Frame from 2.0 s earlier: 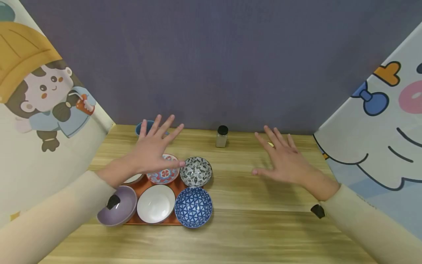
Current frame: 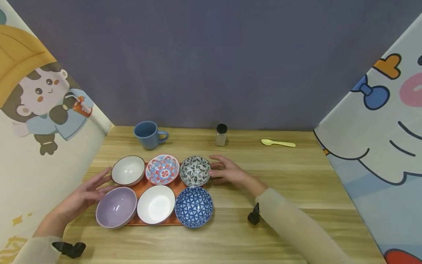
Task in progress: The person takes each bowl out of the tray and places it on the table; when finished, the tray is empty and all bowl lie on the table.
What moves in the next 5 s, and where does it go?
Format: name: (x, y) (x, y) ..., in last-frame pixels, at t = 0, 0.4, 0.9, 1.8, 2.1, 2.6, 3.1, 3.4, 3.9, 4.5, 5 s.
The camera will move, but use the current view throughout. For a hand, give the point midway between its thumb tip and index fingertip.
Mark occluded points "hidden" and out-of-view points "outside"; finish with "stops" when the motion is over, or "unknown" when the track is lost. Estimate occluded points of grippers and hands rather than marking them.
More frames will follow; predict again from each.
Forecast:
black and white floral bowl: (195, 171) (195, 171) (196, 170) (197, 167) (202, 162) (215, 154) (241, 151) (260, 152) (281, 159) (303, 165) (309, 166)
red and light blue patterned bowl: (162, 169) (162, 169) (162, 169) (162, 169) (162, 169) (162, 169) (162, 169) (162, 169) (162, 169) (162, 169) (174, 167)
off-white bowl with dark rim: (128, 171) (128, 171) (128, 171) (128, 171) (133, 170) (135, 171) (134, 171) (137, 172) (136, 172) (136, 172) (140, 173)
left hand: (107, 182) (108, 183) (108, 182) (109, 183) (110, 186) (111, 183) (112, 183) (112, 185) (115, 175) (118, 175) (122, 176)
right hand: (211, 166) (209, 169) (207, 169) (211, 166) (217, 160) (231, 152) (258, 151) (278, 154) (301, 162) (324, 170) (330, 171)

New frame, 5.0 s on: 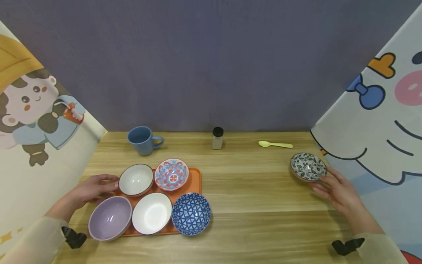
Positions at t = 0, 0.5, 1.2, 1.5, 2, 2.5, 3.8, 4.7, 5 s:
right hand: (328, 172) (331, 174) (333, 176) (332, 176) (336, 172) (307, 143) (197, 164) (188, 169) (188, 170)

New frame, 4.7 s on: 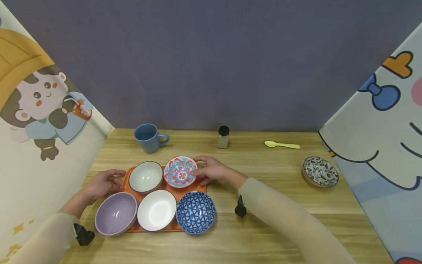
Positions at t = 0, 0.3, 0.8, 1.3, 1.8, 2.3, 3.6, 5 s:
red and light blue patterned bowl: (181, 172) (181, 172) (181, 171) (179, 173) (181, 172) (189, 165) (255, 150) (278, 170)
right hand: (193, 168) (193, 168) (193, 168) (192, 168) (195, 167) (204, 160) (273, 151) (296, 174)

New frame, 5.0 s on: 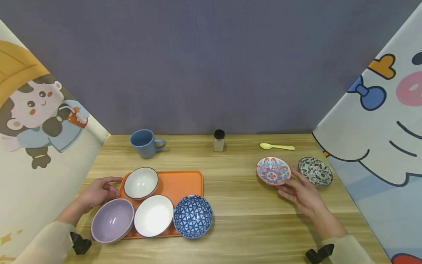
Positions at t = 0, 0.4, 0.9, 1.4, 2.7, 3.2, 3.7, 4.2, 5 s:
right hand: (291, 174) (293, 175) (295, 175) (295, 177) (258, 156) (204, 158) (171, 165) (155, 175) (153, 178)

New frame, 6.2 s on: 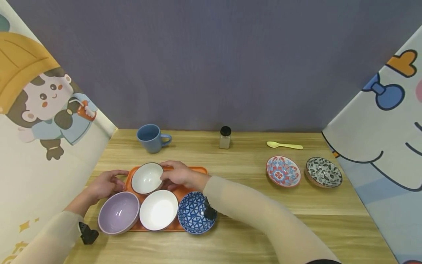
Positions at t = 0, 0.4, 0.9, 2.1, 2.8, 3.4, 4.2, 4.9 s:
off-white bowl with dark rim: (148, 178) (152, 174) (157, 161) (213, 149) (240, 162) (239, 169) stops
right hand: (160, 173) (164, 169) (171, 156) (230, 147) (257, 161) (256, 171) stops

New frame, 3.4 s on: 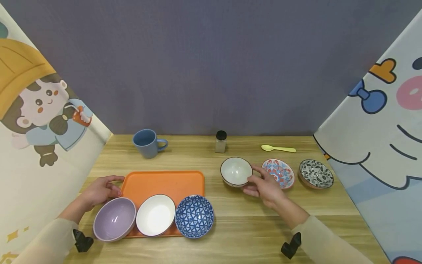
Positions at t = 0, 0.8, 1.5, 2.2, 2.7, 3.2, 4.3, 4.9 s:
right hand: (252, 173) (250, 176) (251, 175) (253, 179) (250, 177) (221, 199) (206, 211) (208, 211)

